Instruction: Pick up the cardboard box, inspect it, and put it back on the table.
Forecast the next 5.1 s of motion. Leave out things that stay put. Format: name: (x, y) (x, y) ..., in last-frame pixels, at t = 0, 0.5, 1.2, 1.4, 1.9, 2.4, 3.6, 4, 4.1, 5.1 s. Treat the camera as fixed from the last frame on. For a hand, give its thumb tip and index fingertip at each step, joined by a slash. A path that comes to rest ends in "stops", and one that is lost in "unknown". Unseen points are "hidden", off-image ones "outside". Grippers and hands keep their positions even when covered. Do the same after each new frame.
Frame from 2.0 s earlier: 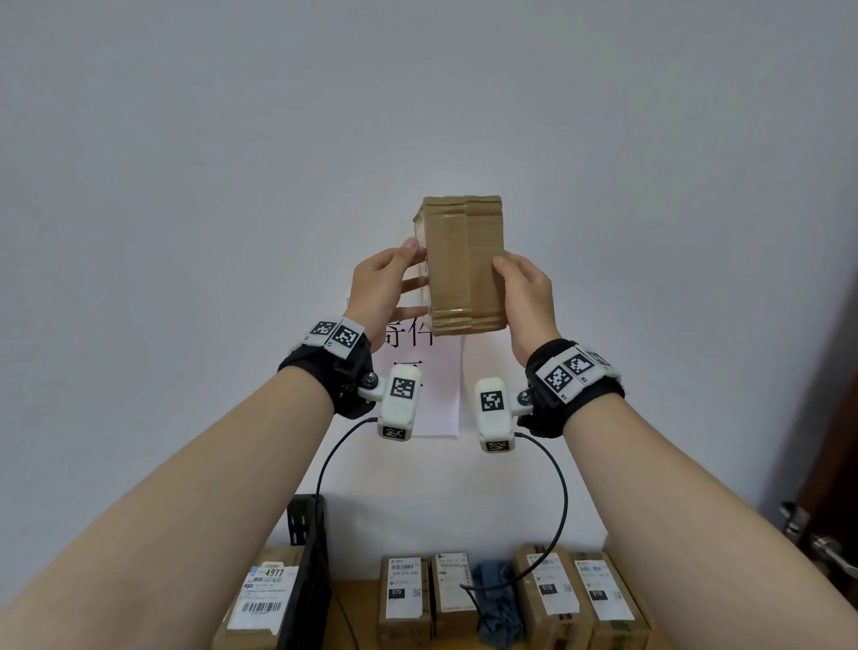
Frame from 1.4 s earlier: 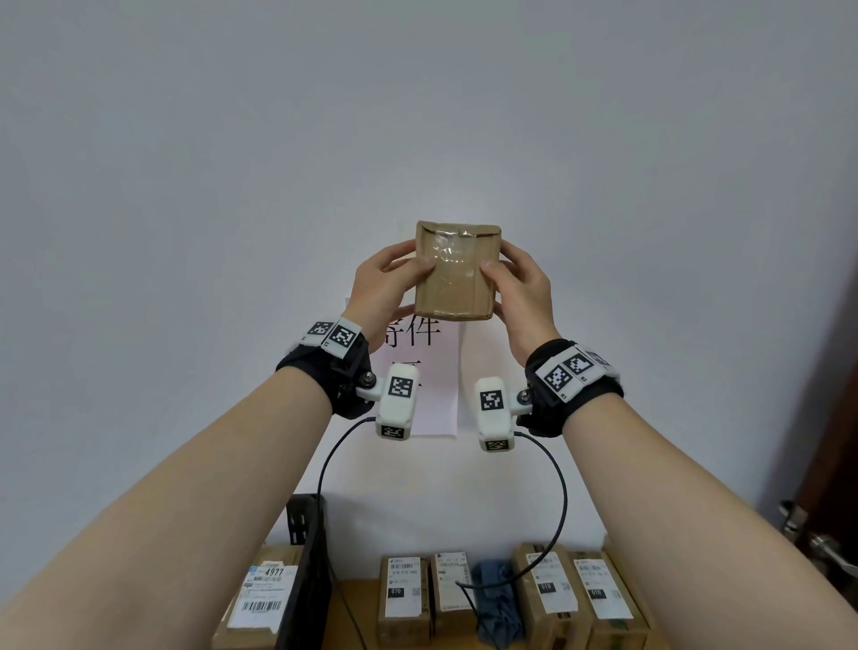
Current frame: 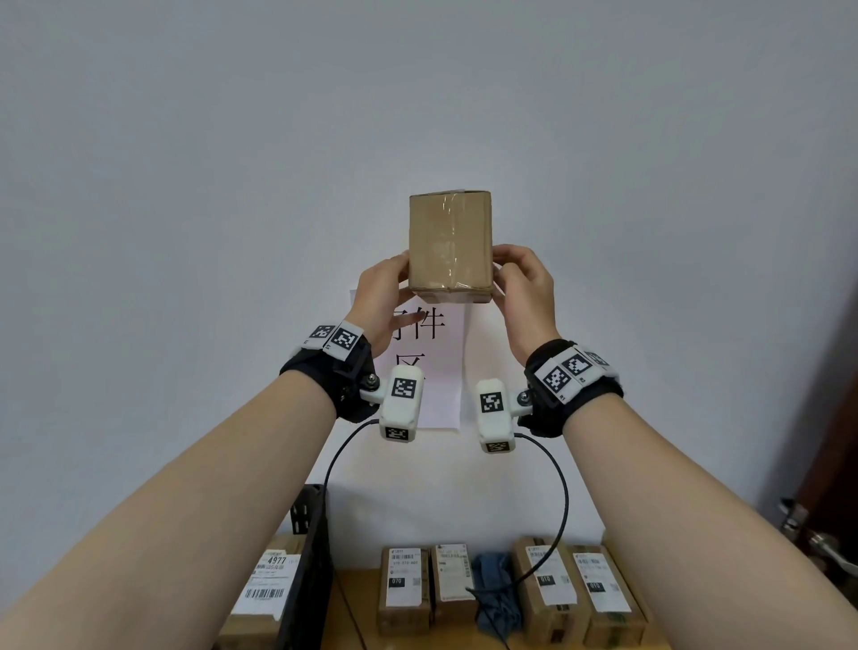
small taped cardboard box with shipping label: (450, 245) (461, 286) (443, 550) outside outside outside outside outside outside outside
left hand: (413, 259)/(425, 263) (421, 287)/(425, 287) (420, 568)/(411, 555) outside outside outside outside outside outside outside
right hand: (503, 279)/(487, 255) (508, 287)/(491, 290) (478, 575)/(473, 579) outside outside outside outside outside outside outside

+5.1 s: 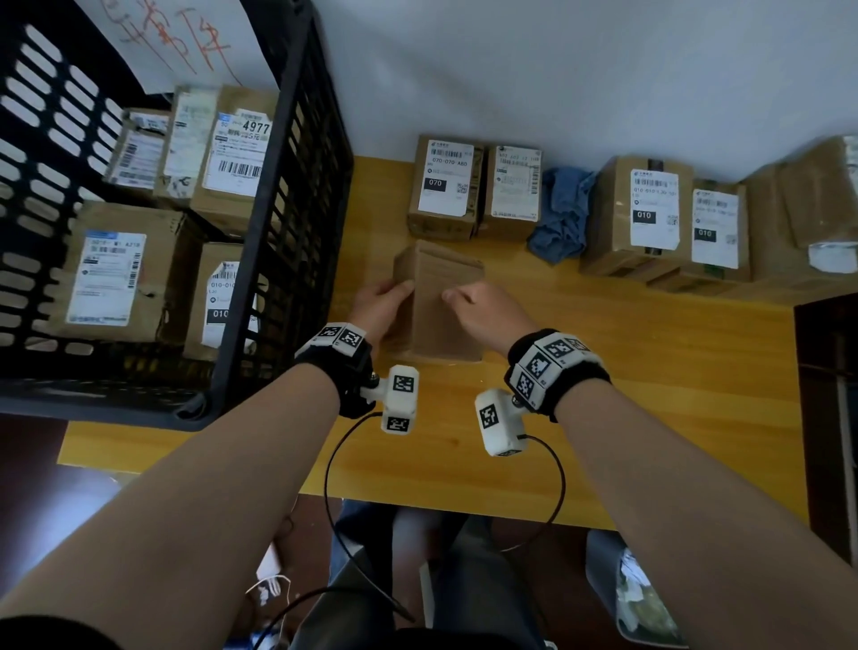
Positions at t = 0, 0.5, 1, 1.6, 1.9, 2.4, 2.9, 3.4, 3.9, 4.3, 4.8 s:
small taped cardboard box with shipping label: (438, 302) (447, 302) (445, 305) (453, 302) (450, 299) (438, 303) (455, 267) (463, 270) (460, 270) (468, 271) (461, 268)
left hand: (407, 283)/(408, 285) (421, 311)/(420, 288) (413, 304)/(409, 282) (436, 295)/(432, 283) (438, 298)/(432, 284) (413, 298)/(415, 289) (412, 271)/(418, 274) (441, 276)/(429, 278) (444, 281)/(433, 279) (436, 249)/(435, 261) (422, 291)/(437, 247)
right hand: (444, 289)/(451, 322) (432, 316)/(443, 326) (500, 256)/(492, 253) (453, 287)/(467, 319) (451, 305)/(449, 303) (493, 284)/(478, 279) (506, 255)/(491, 285) (464, 259)/(465, 253) (475, 236)/(476, 262) (498, 231)/(489, 259) (496, 274)/(489, 258)

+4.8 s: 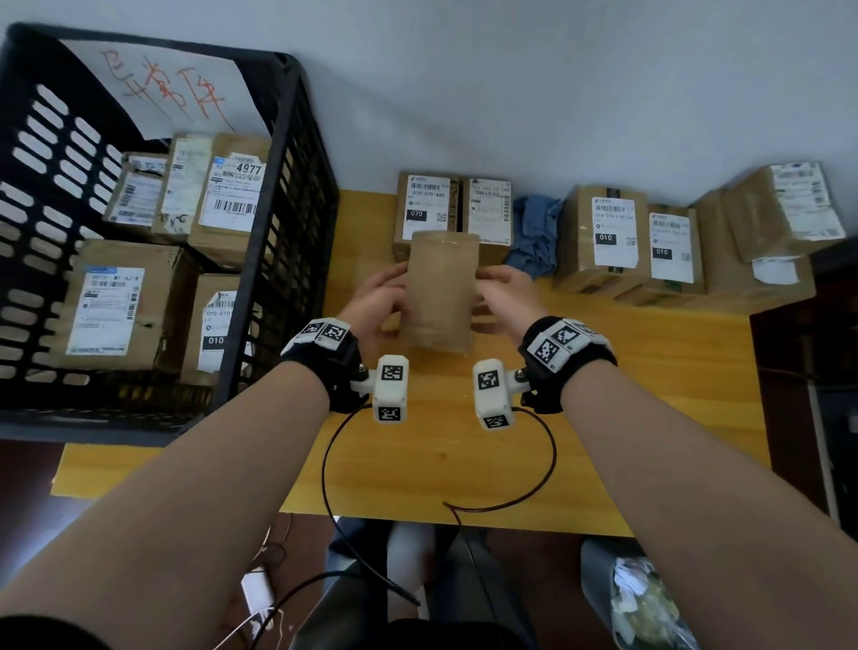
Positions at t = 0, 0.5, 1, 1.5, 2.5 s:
small taped cardboard box with shipping label: (440, 291) (444, 308) (443, 310) (450, 311) (467, 282)
left hand: (405, 313)/(418, 272) (428, 307)/(419, 305) (426, 311)/(414, 311) (432, 312)/(423, 302) (443, 299)/(438, 303)
right hand: (471, 295)/(465, 281) (490, 289)/(476, 273) (443, 297)/(451, 307) (482, 287)/(481, 289) (488, 285)/(492, 277)

